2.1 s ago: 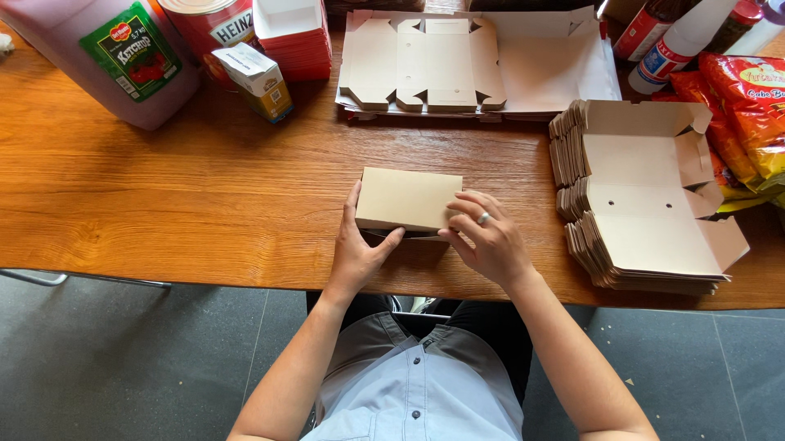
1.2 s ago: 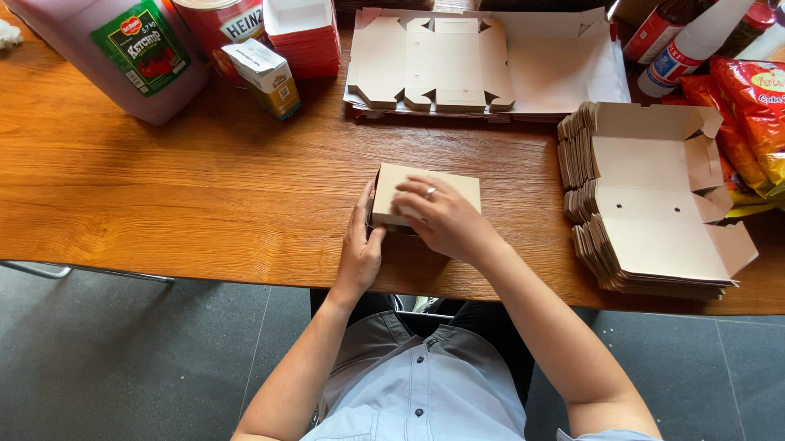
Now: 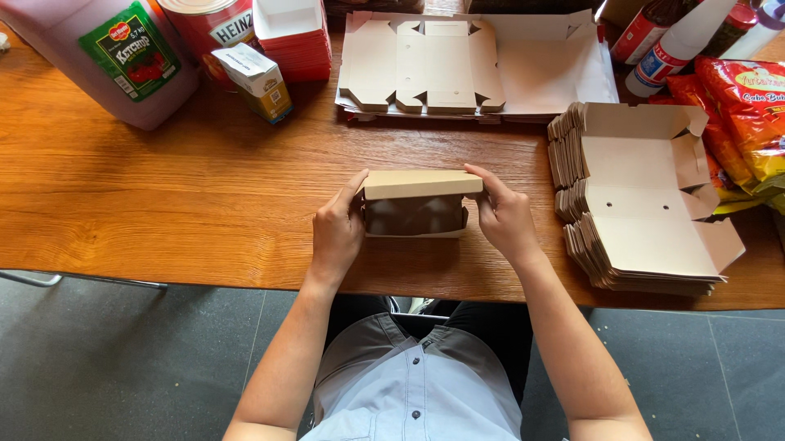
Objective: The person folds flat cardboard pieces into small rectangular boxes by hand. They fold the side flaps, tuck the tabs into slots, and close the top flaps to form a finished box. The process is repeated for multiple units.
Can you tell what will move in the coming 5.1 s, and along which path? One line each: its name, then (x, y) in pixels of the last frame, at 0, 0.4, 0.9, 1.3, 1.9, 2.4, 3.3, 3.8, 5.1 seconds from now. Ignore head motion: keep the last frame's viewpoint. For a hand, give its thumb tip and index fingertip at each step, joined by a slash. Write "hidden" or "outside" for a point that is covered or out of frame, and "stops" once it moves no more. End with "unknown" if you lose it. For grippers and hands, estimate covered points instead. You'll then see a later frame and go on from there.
small brown cardboard box: (418, 203) (421, 205) (417, 205) (418, 204) (401, 202) (398, 186) (391, 190) (387, 183) (372, 196)
left hand: (349, 206)/(368, 168) (354, 202)/(368, 170) (351, 189)/(363, 169) (360, 206)/(365, 172) (357, 193)/(355, 174) (412, 249)/(404, 231) (406, 235)/(405, 235) (405, 239)/(404, 238) (401, 235)/(403, 234)
right hand: (484, 195)/(469, 168) (486, 192)/(471, 169) (484, 187)/(468, 164) (481, 203)/(466, 173) (469, 224)/(455, 195) (435, 221)/(431, 207) (420, 227)/(420, 227) (432, 220)/(432, 211) (425, 219)/(415, 227)

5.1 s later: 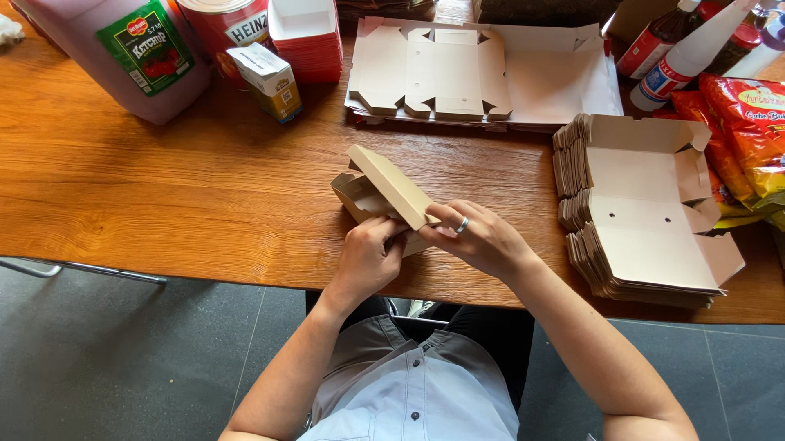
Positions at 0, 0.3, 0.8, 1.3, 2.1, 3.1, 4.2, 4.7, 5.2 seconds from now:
small brown cardboard box: (384, 197) (384, 200) (386, 203) (369, 198) (364, 190) (356, 195) stops
left hand: (410, 236)/(412, 235) (404, 241)/(400, 246) (399, 259)/(396, 262) (390, 243)/(391, 246) (384, 236)/(370, 233) (388, 239)/(390, 244) (389, 236)/(390, 238) (353, 206)/(333, 185) (350, 201)/(308, 175)
right hand: (435, 222)/(425, 229) (426, 231)/(420, 239) (426, 245)/(412, 253) (413, 233)/(412, 221) (393, 234)/(393, 201) (398, 232)/(388, 198) (402, 229)/(392, 209) (407, 224)/(393, 207) (411, 214)/(401, 206)

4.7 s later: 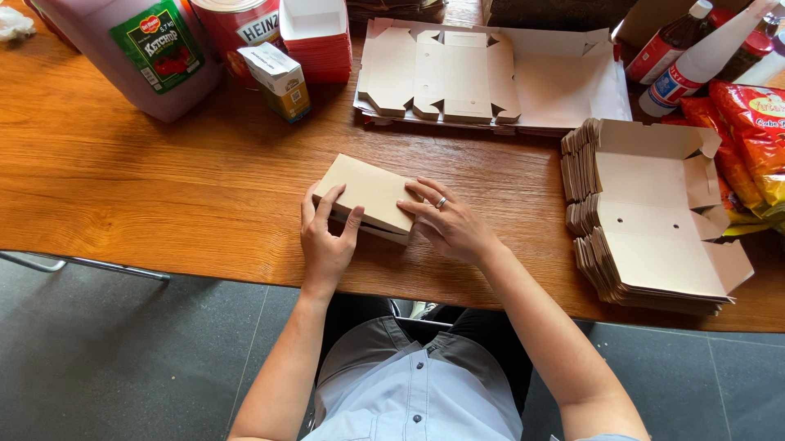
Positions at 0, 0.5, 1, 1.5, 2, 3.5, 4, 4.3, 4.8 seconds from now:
small brown cardboard box: (367, 197) (368, 196) (393, 199) (417, 200) (423, 198) (424, 197) (425, 194) (425, 195) (422, 186)
left hand: (362, 206)/(343, 184) (359, 201)/(318, 174) (379, 222)/(351, 206) (391, 238)/(380, 222) (402, 243)/(386, 221) (400, 242)/(380, 202) (370, 218)/(374, 200) (370, 220)/(374, 192) (384, 224)/(377, 184)
right hand: (416, 224)/(402, 207) (420, 215)/(410, 206) (412, 225)/(406, 204) (397, 231)/(374, 207) (410, 236)/(381, 211) (406, 211)/(392, 211) (397, 225)/(389, 213) (393, 226)/(386, 215) (399, 242)/(390, 214)

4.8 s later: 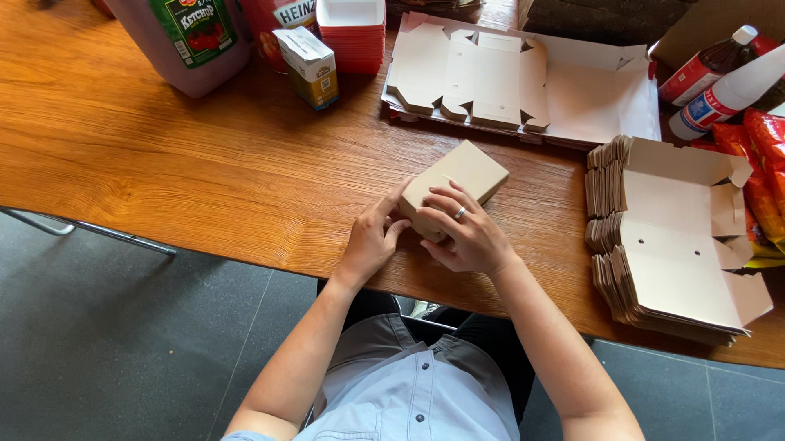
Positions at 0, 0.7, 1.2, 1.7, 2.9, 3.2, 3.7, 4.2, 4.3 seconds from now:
small brown cardboard box: (453, 187) (447, 181) (449, 183) (448, 182) (432, 231) (434, 233) (429, 238) (437, 238) (439, 238)
left hand: (409, 222)/(406, 181) (411, 220)/(414, 186) (416, 220)/(420, 187) (426, 227)/(420, 194) (426, 175)/(434, 165) (421, 172)/(427, 165) (406, 189)/(406, 179) (404, 193)/(414, 171) (406, 192)/(419, 174)
right hand: (423, 241)/(418, 212) (455, 212)/(447, 189) (451, 215)/(446, 194) (460, 224)/(458, 197) (469, 248)/(468, 224) (475, 243)/(463, 224) (492, 237)/(494, 233) (478, 261)/(494, 232) (478, 263)/(496, 230)

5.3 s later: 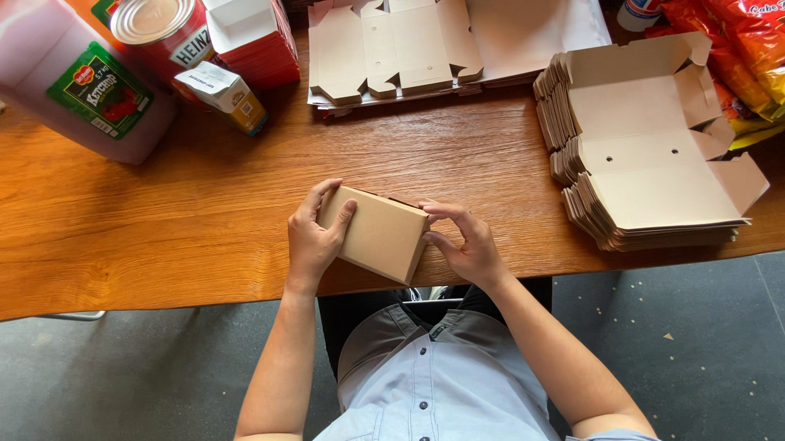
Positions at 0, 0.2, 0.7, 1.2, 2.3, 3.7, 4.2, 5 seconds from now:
small brown cardboard box: (377, 234) (377, 235) (378, 234) (379, 233) (379, 237) (350, 261) (349, 265) (349, 268)
left hand: (354, 200)/(341, 178) (354, 201)/(343, 178) (352, 203)/(341, 180) (354, 202)/(341, 179) (360, 206)/(345, 180) (370, 204)/(369, 199) (375, 211)/(376, 206) (374, 215)/(376, 210)
right hand: (422, 234)/(422, 209) (425, 232)/(427, 214) (426, 243)/(428, 240) (421, 251)/(425, 241) (425, 252)/(422, 237) (378, 322)/(374, 246) (377, 288)/(376, 221) (383, 260)/(380, 220)

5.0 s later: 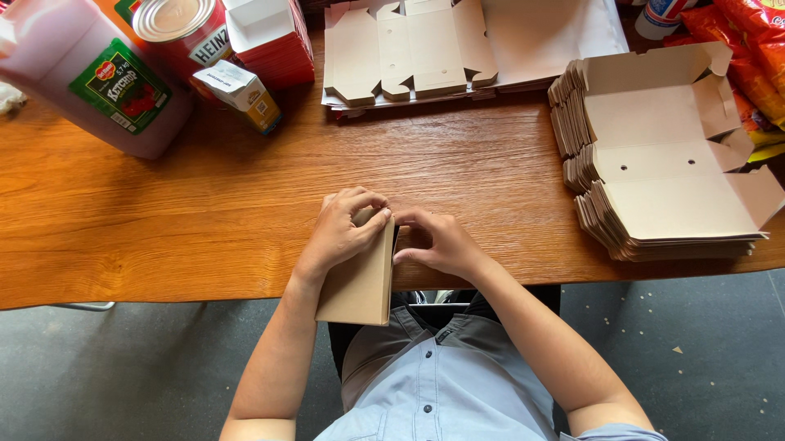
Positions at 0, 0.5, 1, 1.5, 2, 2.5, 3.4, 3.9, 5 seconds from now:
small brown cardboard box: (361, 267) (361, 267) (362, 269) (367, 256) (357, 244) (390, 215) (401, 191) (403, 185) (193, 154)
left hand: (387, 215)/(389, 211) (388, 215)/(389, 210) (396, 223)/(392, 218) (388, 203)/(381, 197) (389, 250)/(376, 222) (384, 240)/(382, 226) (369, 222)/(369, 198) (371, 223)/(361, 191) (161, 183)/(145, 155)
right hand: (395, 260)/(393, 221) (390, 261)/(396, 219) (394, 257)/(407, 213) (394, 302)/(402, 263) (413, 272)/(403, 256) (428, 236)/(423, 205) (437, 219)/(442, 197) (441, 217)/(438, 178) (246, 177)/(221, 153)

